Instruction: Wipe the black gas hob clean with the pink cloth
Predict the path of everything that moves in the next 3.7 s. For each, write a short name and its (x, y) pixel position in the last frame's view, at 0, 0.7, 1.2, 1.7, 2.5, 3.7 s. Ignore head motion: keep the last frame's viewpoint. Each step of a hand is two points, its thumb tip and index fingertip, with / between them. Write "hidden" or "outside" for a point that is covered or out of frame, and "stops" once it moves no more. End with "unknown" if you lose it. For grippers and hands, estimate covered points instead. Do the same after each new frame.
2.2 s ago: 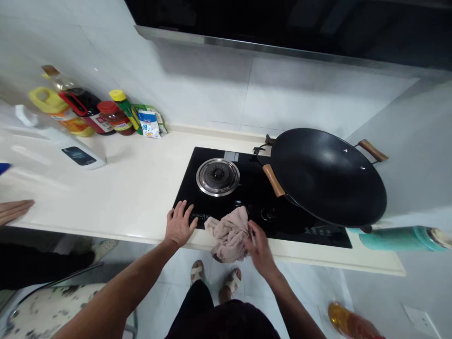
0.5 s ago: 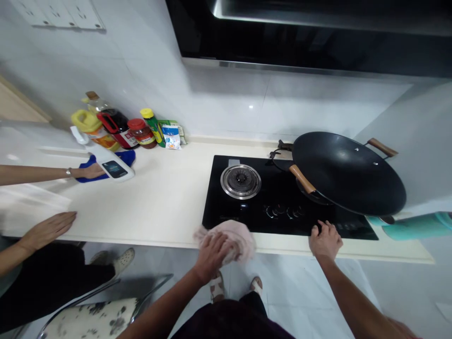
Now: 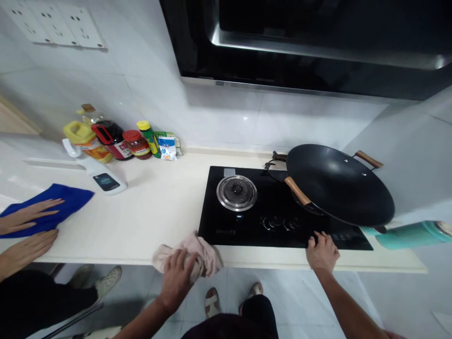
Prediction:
pink cloth: (189, 256) (279, 262) (201, 259) (224, 238) (238, 218) (160, 253)
left hand: (190, 269)/(195, 256) (278, 282)/(290, 268) (197, 274)/(205, 259) (235, 247)/(227, 226) (257, 232)/(253, 218) (176, 251)/(167, 240)

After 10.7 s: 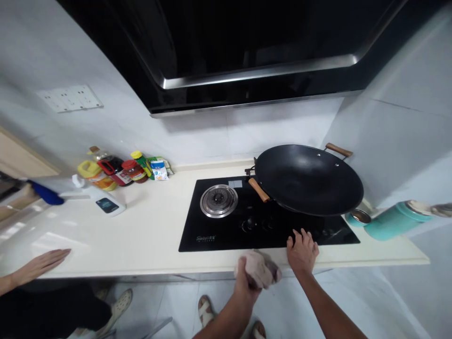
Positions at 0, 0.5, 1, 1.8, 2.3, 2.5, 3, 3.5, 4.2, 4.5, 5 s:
pink cloth: (258, 268) (173, 270) (208, 267) hidden hidden hidden (189, 244) (224, 227) (247, 197) (244, 188) (232, 181)
left hand: (243, 256)/(252, 255) (168, 257)/(169, 254) (197, 252)/(202, 251) unknown

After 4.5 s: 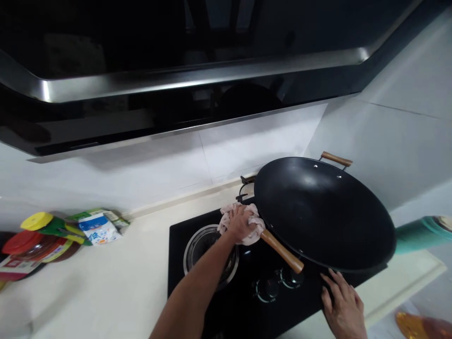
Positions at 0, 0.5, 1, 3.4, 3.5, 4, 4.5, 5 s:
pink cloth: (242, 223) (223, 216) (185, 224) (267, 246) (263, 241) (246, 228) (215, 233) (182, 239)
left hand: (254, 226)/(253, 216) (228, 222)/(232, 212) (194, 222)/(194, 214) (282, 258)/(285, 246) (273, 250)/(277, 238) (254, 234)/(258, 226) unknown

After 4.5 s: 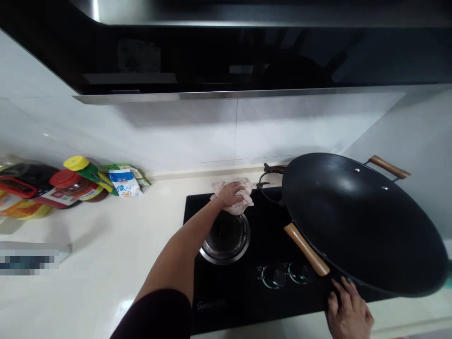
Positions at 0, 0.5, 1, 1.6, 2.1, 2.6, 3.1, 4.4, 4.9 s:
pink cloth: (227, 211) (195, 209) (196, 270) (242, 292) (244, 296) (325, 299) (359, 283) (282, 234) (258, 211)
right hand: (332, 294)/(332, 280) (333, 294)/(332, 280) (332, 291)/(331, 277) (267, 299)/(268, 278) (232, 310)/(231, 296) (316, 288)/(311, 280) (345, 263)/(349, 260) (270, 224)/(274, 220) (245, 202)/(250, 197)

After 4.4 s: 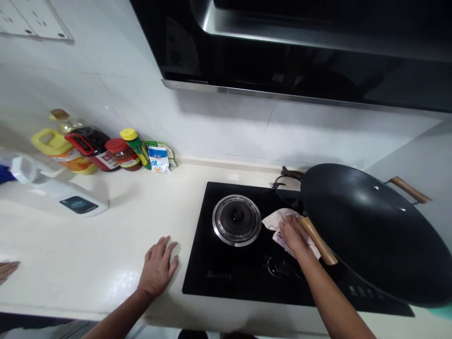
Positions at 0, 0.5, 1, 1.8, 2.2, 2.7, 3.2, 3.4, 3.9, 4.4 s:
pink cloth: (290, 232) (270, 207) (269, 204) (268, 211) (282, 229) (254, 269) (299, 300) (300, 301) (335, 298) (322, 272)
right hand: (280, 221)/(283, 218) (259, 196)/(264, 193) (261, 196)/(266, 190) (257, 205)/(255, 198) (272, 227)/(274, 216) (234, 268)/(235, 259) (286, 288)/(282, 290) (288, 292)/(283, 289) (321, 262)/(318, 256) (290, 261)/(291, 271)

